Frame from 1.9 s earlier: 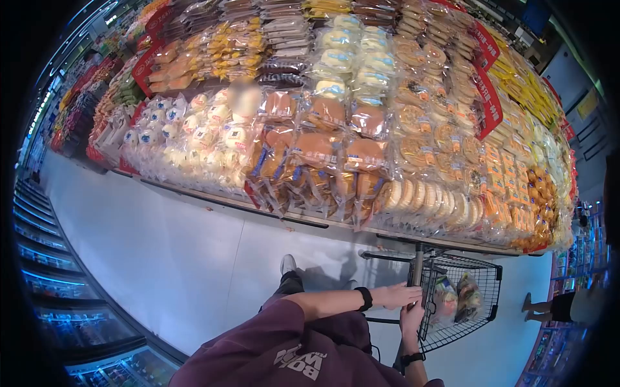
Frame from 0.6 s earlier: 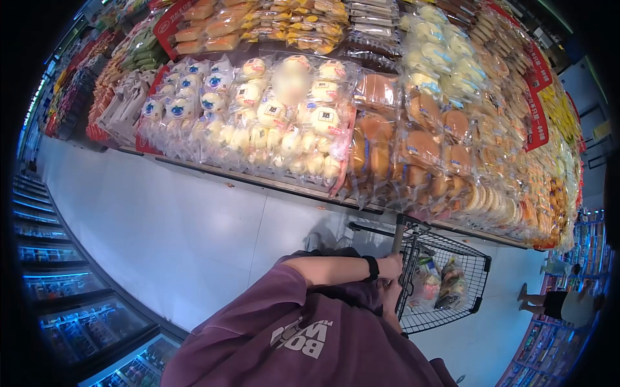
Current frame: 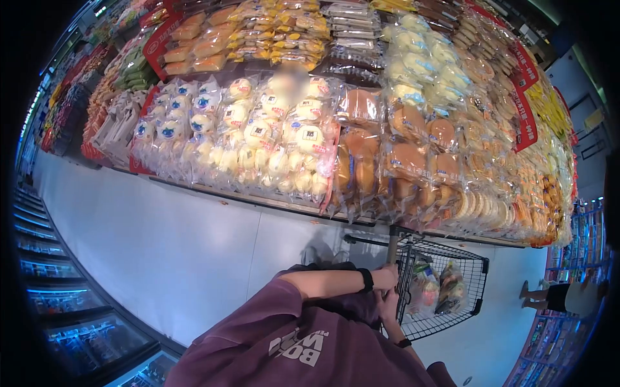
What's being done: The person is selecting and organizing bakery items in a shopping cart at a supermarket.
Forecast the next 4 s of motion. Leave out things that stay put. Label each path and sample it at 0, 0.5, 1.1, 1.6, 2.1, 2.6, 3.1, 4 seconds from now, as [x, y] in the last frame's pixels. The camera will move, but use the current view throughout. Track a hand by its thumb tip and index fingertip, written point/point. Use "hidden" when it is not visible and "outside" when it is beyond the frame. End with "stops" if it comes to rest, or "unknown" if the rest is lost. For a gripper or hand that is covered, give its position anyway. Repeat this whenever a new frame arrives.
black wire shopping cart: [438, 284] [443, 290] [457, 286] [447, 290] [451, 288] [454, 277] stops
left hand: [380, 285]/[383, 282] [399, 275]/[402, 273] [408, 273]/[407, 271] [412, 272]/[414, 270] [418, 273]/[417, 268] stops
right hand: [377, 288]/[385, 281] [385, 288]/[385, 291] [397, 289]/[403, 286] [424, 278]/[423, 278] [411, 303]/[410, 303] [400, 291]/[402, 287] [396, 286]/[394, 285] [400, 287]/[398, 289]

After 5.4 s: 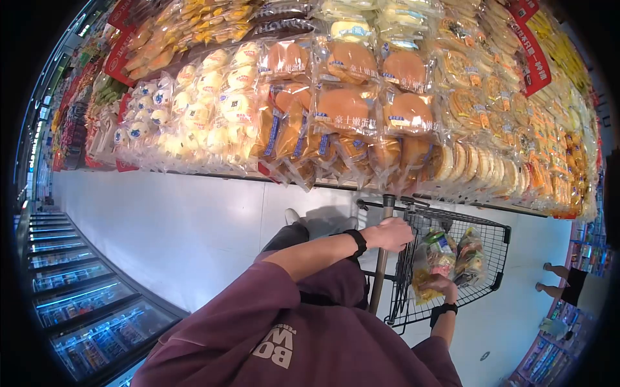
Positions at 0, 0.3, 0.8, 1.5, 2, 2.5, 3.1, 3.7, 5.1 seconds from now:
yellow cheesecake packet: [424, 285] [435, 286] [274, 194] [205, 185] [178, 158] [163, 136] [166, 140] [195, 114] [301, 110]
left hand: [403, 243]/[403, 241] [409, 247]/[403, 246] [266, 201]/[279, 179] [193, 165]/[218, 150] [175, 184]/[179, 159] [131, 131]/[156, 126] [129, 128]/[159, 125] [141, 102]/[177, 97] [267, 101]/[277, 87]
right hand: [421, 289]/[425, 281] [431, 305]/[436, 282] [266, 217]/[287, 173] [189, 190]/[216, 159] [171, 141]/[193, 127] [186, 107]/[203, 117] [195, 105]/[213, 108] [262, 88]/[274, 98] [345, 150]/[399, 76]

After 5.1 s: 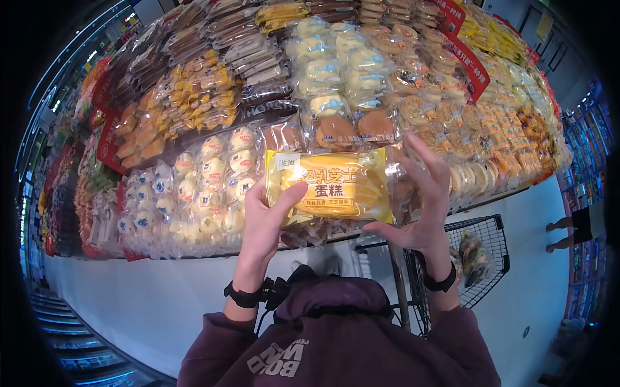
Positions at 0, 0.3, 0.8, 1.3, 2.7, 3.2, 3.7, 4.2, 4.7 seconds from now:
yellow cheesecake packet: [326, 186] [321, 198] [310, 182] [321, 180] [248, 172] [207, 181] [207, 175] [208, 169] [210, 166]
left hand: [302, 184]/[302, 171] [252, 188]/[270, 173] [295, 197]/[280, 169] [305, 199]/[289, 174] [231, 180]/[225, 155] [197, 186]/[193, 167] [191, 174]/[204, 171] [196, 174]/[205, 164] [197, 170]/[206, 165]
right hand: [371, 207]/[397, 156] [369, 210]/[363, 184] [346, 193]/[354, 158] [345, 189]/[349, 162] [265, 175]/[270, 148] [213, 179]/[223, 164] [220, 173]/[237, 143] [228, 163]/[248, 138] [226, 157]/[250, 137]

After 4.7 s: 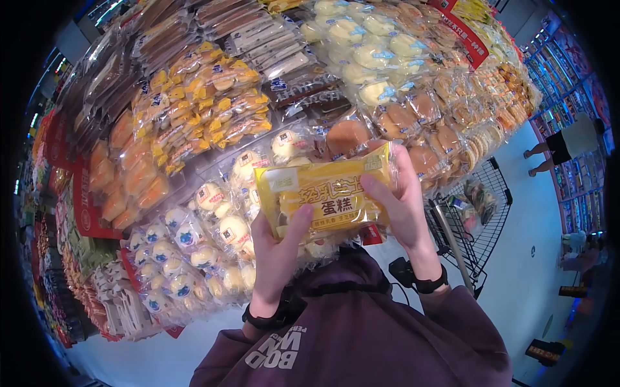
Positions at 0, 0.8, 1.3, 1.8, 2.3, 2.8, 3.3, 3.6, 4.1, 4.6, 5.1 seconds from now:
black wire shopping cart: [469, 215] [469, 215] [469, 215] [469, 215] [469, 215] [469, 215] [469, 215] [469, 215] [473, 220] [471, 226] [455, 240]
yellow cheesecake packet: [327, 195] [334, 154] outside outside outside stops
left hand: [305, 205]/[302, 193] [293, 218]/[286, 182] [276, 210]/[282, 199] [267, 216]/[270, 207] [243, 215]/[252, 209] [239, 219]/[242, 210] [319, 254]/[328, 241] [375, 274]/[386, 261] [430, 281]/[434, 272] [332, 290]/[328, 287] [277, 311]/[275, 311]
right hand: [362, 179]/[371, 146] [380, 171]/[336, 116] outside outside outside outside [478, 84]/[480, 69] [498, 206]/[498, 205] [449, 242]/[454, 246] [442, 249]/[446, 251] [422, 268]/[428, 270]

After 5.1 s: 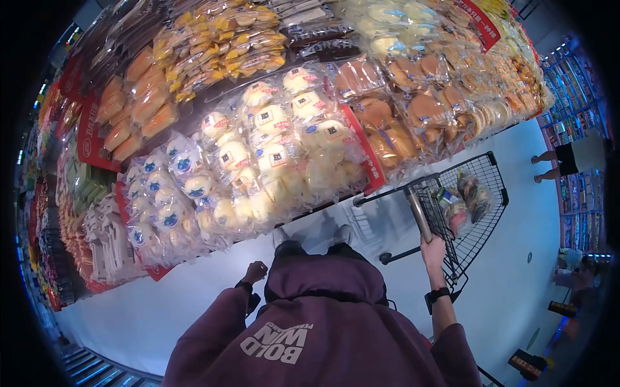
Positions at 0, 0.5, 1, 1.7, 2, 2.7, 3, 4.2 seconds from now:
black wire shopping cart: [457, 213] [420, 213] [393, 229] [352, 252] [352, 260] [363, 269] stops
left hand: [267, 270]/[265, 270] [234, 269]/[233, 270] [216, 268]/[216, 269] [232, 264]/[232, 263] [254, 277]/[257, 272] [350, 280]/[349, 272] [347, 271]/[343, 255] [357, 241]/[366, 239]
right hand: [423, 235]/[428, 239] [385, 237]/[392, 235] [341, 250]/[350, 246] [279, 276]/[294, 266] [270, 282]/[280, 277] [349, 277]/[357, 271] [358, 259]/[357, 255] [359, 258]/[362, 253]

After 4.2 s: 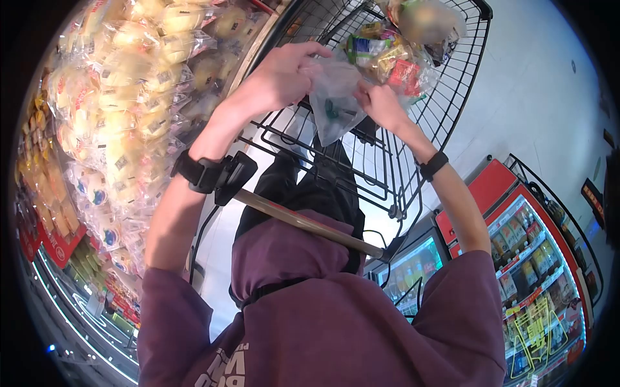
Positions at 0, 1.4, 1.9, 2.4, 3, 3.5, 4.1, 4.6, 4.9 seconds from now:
clear plastic bag with green logo: [335, 97] [114, 354] [112, 337] [161, 377] [178, 358] [159, 360] [120, 335] [104, 308] [100, 282]
wrapped brown pastry: hidden [117, 375] [123, 359] hidden hidden [136, 332] [119, 324] [113, 314] [101, 311]
left hand: [307, 78]/[327, 65] [113, 368]/[105, 345] [129, 355]/[130, 342] [117, 335]/[127, 345] [105, 310]/[108, 316] [108, 325]/[103, 313] [97, 321]/[87, 309] [90, 310]/[84, 295] [88, 293]/[84, 277]

